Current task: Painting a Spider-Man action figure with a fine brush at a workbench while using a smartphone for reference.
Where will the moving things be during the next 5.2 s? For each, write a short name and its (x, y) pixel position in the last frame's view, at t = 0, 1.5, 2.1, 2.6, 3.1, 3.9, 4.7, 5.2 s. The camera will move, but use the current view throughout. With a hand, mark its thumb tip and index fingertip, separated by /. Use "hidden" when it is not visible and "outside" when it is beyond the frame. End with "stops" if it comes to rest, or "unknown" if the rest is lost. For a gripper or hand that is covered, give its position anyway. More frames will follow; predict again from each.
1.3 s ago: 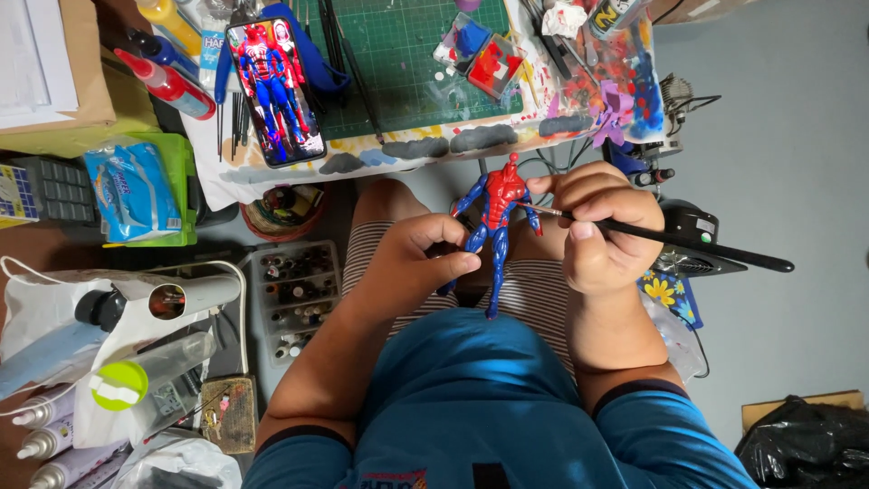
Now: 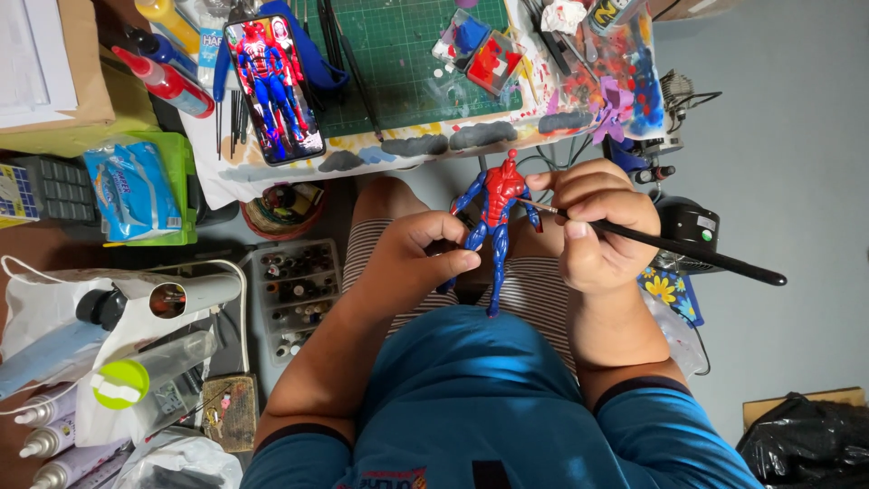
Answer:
headless Spider-Man action figure: (493, 219) (492, 221) (493, 220) (492, 220) (493, 219) (437, 170) (469, 111) (469, 95)
black fine paintbrush: (652, 240) (657, 243) (650, 247) (646, 248) (650, 244) (639, 67) (602, 22) (606, 27)
left hand: (475, 254)/(470, 251) (476, 258)/(468, 255) (475, 258)/(467, 254) (476, 257)/(468, 253) (476, 258)/(469, 255) (435, 212)/(427, 213) (467, 155)/(452, 143) (466, 141)/(454, 130)
right hand: (568, 217)/(574, 216) (572, 219)/(577, 216) (565, 221)/(574, 219) (561, 224)/(570, 222) (566, 219)/(574, 219) (613, 56)/(609, 48) (579, 25)/(584, 17) (580, 28)/(587, 17)

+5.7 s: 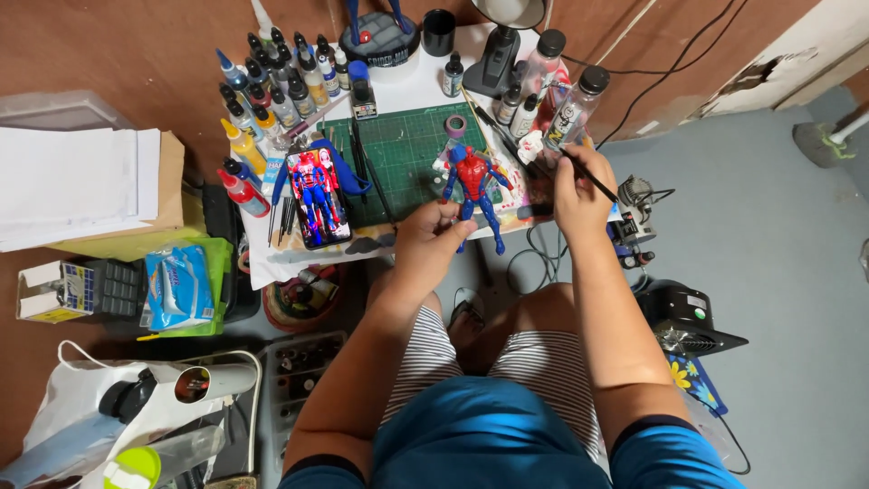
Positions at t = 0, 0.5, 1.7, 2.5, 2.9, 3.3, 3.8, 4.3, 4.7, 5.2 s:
headless Spider-Man action figure: (475, 193) (502, 200) (537, 233) (528, 235) (526, 237) (529, 237) (520, 226) (516, 225) (533, 253) (500, 272)
black fine paintbrush: (584, 170) (592, 290) (553, 300) (551, 298) (549, 297) (550, 296) (552, 297) (554, 299) (559, 300) (632, 282)
left hand: (473, 223)/(465, 213) (501, 230)/(492, 220) (534, 267)/(528, 253) (530, 269)/(525, 254) (529, 272)/(526, 260) (535, 276)/(530, 266) (523, 268)/(516, 256) (520, 264)/(508, 254) (532, 289)/(517, 281) (502, 302)/(486, 297)
right hand: (565, 159)/(567, 150) (568, 278)/(569, 271) (541, 292)/(535, 287) (540, 290)/(533, 285) (540, 289)/(533, 284) (538, 289)/(532, 285) (542, 290)/(535, 285) (543, 290)/(536, 285) (544, 293)/(541, 289) (609, 266)/(611, 258)

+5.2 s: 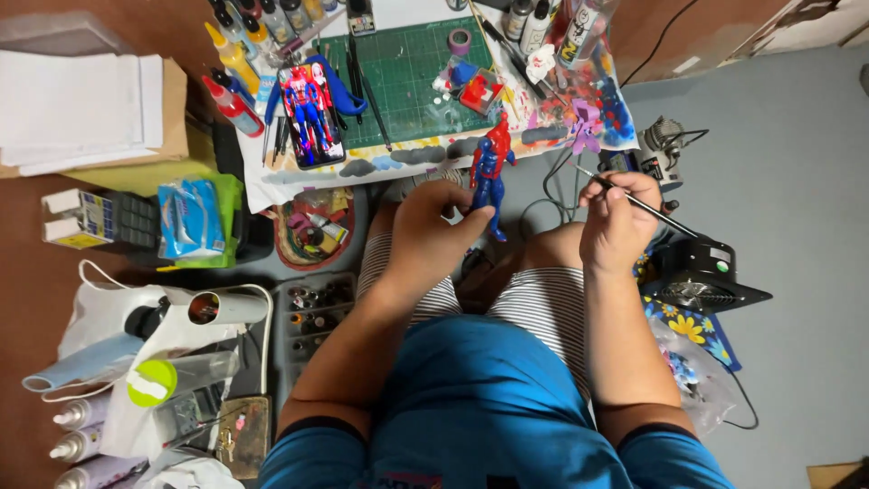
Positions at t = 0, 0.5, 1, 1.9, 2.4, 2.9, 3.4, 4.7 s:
headless Spider-Man action figure: (489, 178) (490, 212) (504, 227) (509, 232) (509, 232) (508, 233) (507, 233) (435, 213)
black fine paintbrush: (638, 204) (627, 271) (613, 293) (606, 304) (607, 305) (609, 303) (608, 302) (525, 76)
left hand: (490, 209)/(475, 207) (482, 242)/(469, 233) (489, 253)/(477, 245) (491, 257)/(481, 251) (492, 259)/(480, 253) (493, 260)/(481, 253) (492, 261)/(480, 254) (431, 240)/(418, 245)
right hand: (615, 185)/(618, 178) (577, 251)/(600, 246) (568, 266)/(591, 268) (555, 269)/(572, 271) (555, 270)/(569, 270) (557, 268)/(570, 271) (556, 267)/(568, 269) (499, 85)/(495, 82)

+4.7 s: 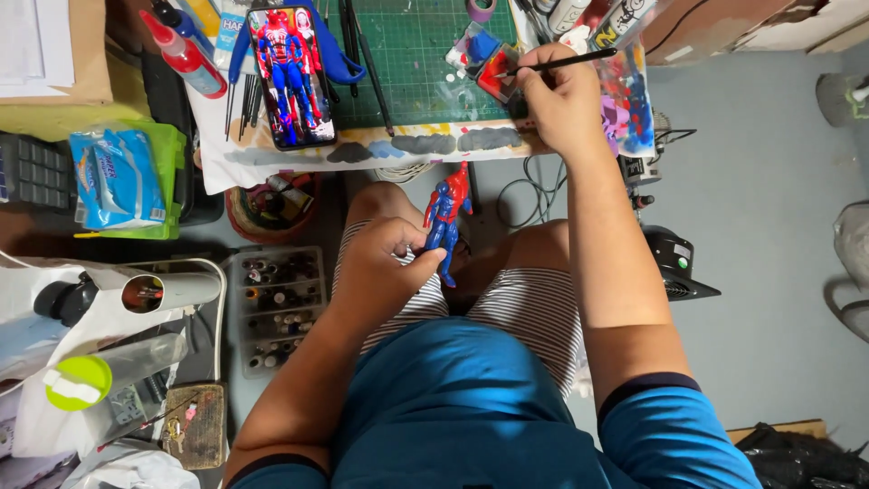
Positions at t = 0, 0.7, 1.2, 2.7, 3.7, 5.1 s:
headless Spider-Man action figure: (445, 221) (467, 255) (479, 288) (479, 288) (479, 271) (496, 278)
black fine paintbrush: (557, 64) (650, 197) (681, 268) (676, 284) (689, 321) (663, 354)
left hand: (438, 253)/(423, 259) (444, 282)/(427, 283) (443, 313)/(422, 314) (444, 309)/(425, 310) (454, 300)/(420, 304) (473, 300)/(439, 315)
right hand: (525, 70)/(521, 67) (591, 217)/(581, 208) (589, 279)/(582, 276) (577, 286)/(568, 278) (614, 304)/(615, 284) (594, 312)/(591, 300)

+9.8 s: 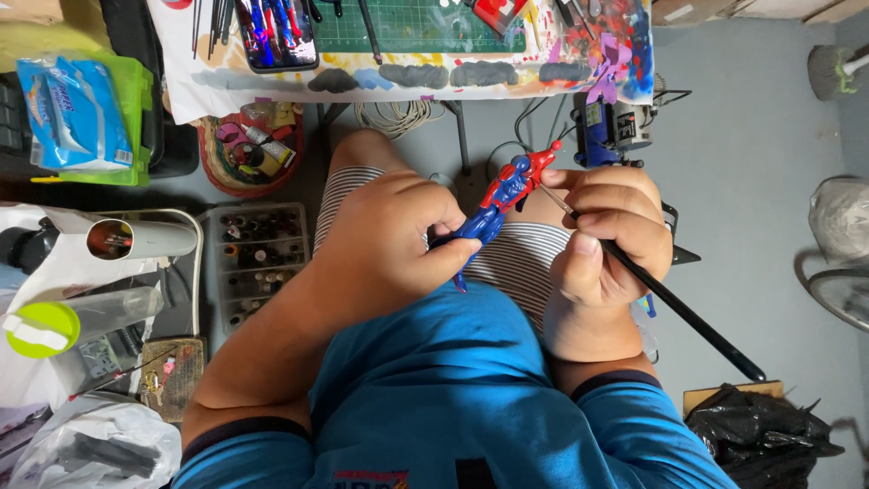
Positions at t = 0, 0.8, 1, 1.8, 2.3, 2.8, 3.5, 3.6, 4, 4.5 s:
headless Spider-Man action figure: (494, 206) (439, 80) (435, 42) outside outside (450, 1) (457, 23) (455, 22) outside outside
black fine paintbrush: (649, 280) (627, 200) (589, 197) (537, 162) stops
left hand: (467, 243)/(438, 240) (432, 122)/(422, 115) (435, 92)/(426, 76) (436, 42)/(429, 27) (440, 42)/(438, 34) (457, 65)/(455, 54) (466, 78)/(458, 57) (461, 74)/(452, 52) outside outside
right hand: (585, 234)/(585, 226) (597, 176)/(604, 171) (569, 175)/(566, 170) (541, 159)/(541, 152) (541, 154)/(544, 152) (547, 158)/(551, 156) stops

